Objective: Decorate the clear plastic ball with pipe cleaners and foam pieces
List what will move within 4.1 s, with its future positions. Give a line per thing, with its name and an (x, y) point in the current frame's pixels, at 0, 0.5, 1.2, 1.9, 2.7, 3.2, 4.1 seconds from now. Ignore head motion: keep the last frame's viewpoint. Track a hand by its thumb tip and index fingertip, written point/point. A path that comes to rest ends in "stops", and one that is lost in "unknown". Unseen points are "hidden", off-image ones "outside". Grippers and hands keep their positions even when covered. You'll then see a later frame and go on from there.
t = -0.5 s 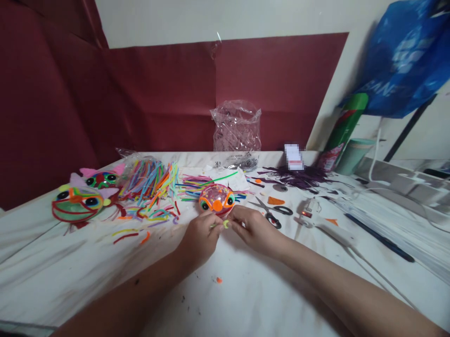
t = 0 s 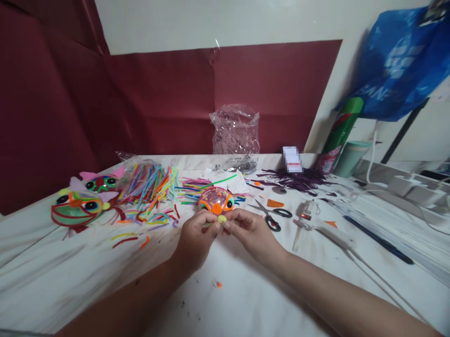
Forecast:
right hand: (223, 223)/(223, 224) (227, 222)/(229, 232) (223, 220)/(223, 222) (230, 224)/(231, 231) (222, 220)/(224, 228) (230, 225)/(233, 232) (224, 221)/(227, 231)

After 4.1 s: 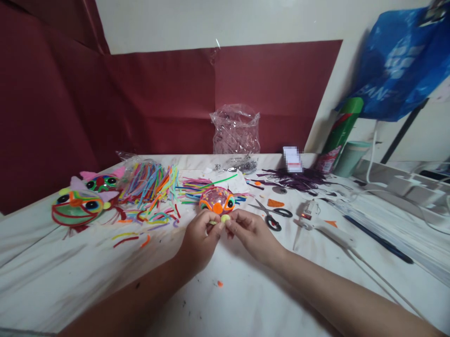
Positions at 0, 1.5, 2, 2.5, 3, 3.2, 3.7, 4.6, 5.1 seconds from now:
yellow pipe cleaner coil: (225, 218) (230, 211) (226, 222) (225, 221) (230, 237) (229, 232) (228, 231) (221, 232) (223, 228)
left hand: (222, 222)/(221, 229) (222, 221)/(221, 228) (222, 220)/(217, 229) (225, 224)/(218, 233) (231, 236)/(223, 242) (231, 231)/(223, 237) (226, 230)/(224, 239) (221, 230)/(215, 234) (225, 227)/(218, 232)
right hand: (225, 220)/(228, 231) (230, 211)/(237, 223) (227, 223)/(233, 235) (225, 225)/(231, 236) (231, 229)/(222, 231) (231, 228)/(229, 233) (229, 227)/(229, 234) (230, 224)/(226, 234) (288, 170)/(284, 173)

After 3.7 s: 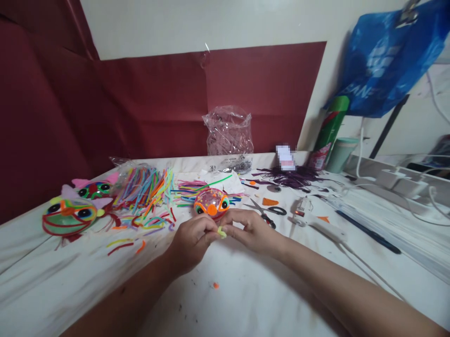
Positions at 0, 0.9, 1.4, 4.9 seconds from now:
left hand: (220, 232)/(218, 241) (214, 232)/(209, 237) (219, 229)/(213, 234) (217, 228)/(212, 232)
right hand: (222, 228)/(222, 236) (222, 226)/(219, 236) (278, 170)/(274, 172) unknown

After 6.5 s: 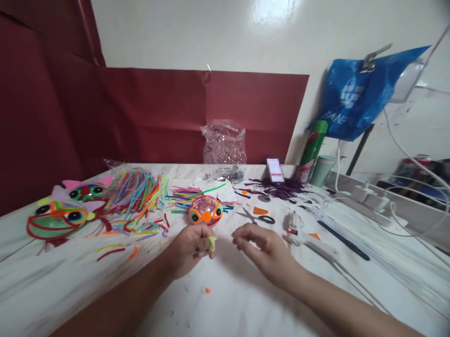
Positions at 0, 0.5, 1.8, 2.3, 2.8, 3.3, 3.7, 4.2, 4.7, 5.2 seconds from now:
yellow pipe cleaner coil: (212, 243) (211, 240) (211, 234) (211, 234) (215, 236) (217, 238) (219, 236) (202, 222) (197, 218) (200, 216)
left hand: (212, 242)/(207, 248) (211, 238)/(208, 244) (212, 231)/(208, 237) (212, 231)/(206, 236) (214, 234)/(210, 241) (216, 238)/(210, 244) (217, 238)/(211, 245) (199, 220)/(196, 227) (197, 216)/(197, 221) (200, 215)/(200, 219)
right hand: (239, 239)/(236, 242) (216, 241)/(214, 240) (223, 223)/(226, 235) (224, 222)/(228, 237) (214, 234)/(219, 238) (214, 236)/(224, 235) (215, 239)/(221, 234) (221, 227)/(223, 232) (217, 221)/(214, 203) (219, 219)/(215, 201)

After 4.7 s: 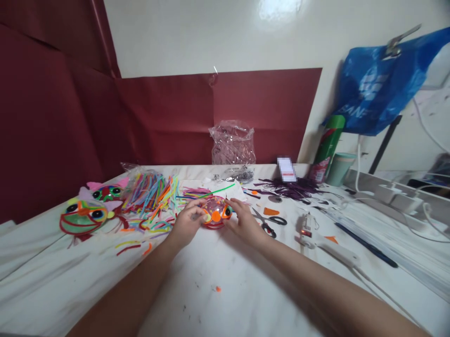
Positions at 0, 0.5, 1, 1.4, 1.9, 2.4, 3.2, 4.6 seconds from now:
left hand: (207, 216)/(207, 220) (210, 215)/(209, 218) (211, 214)/(211, 218) (205, 211)/(205, 214) (210, 214)/(209, 217) (199, 210)/(200, 214) (210, 214)/(210, 219) (213, 217)/(212, 223)

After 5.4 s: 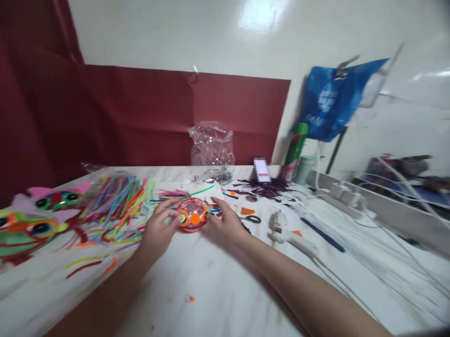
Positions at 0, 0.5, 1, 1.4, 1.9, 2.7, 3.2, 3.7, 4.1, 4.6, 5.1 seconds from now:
yellow pipe cleaner coil: (181, 219) (190, 224) (181, 228) (169, 246) (164, 261) (165, 261) (165, 261) (170, 248) (174, 211) (184, 224) (187, 222)
white hot glue gun: (293, 241) (297, 236) (301, 233) (246, 275) (233, 284) (233, 284) (233, 284) (248, 275) (289, 216) (298, 232) (304, 237)
left hand: (182, 217)/(181, 222) (189, 223)/(185, 226) (183, 228)/(179, 230) (167, 241)/(168, 248) (166, 258)/(162, 263) (166, 258)/(164, 262) (167, 256)/(162, 260) (171, 246)/(166, 250) (172, 211)/(170, 214) (184, 222)/(183, 225) (187, 222)/(186, 226)

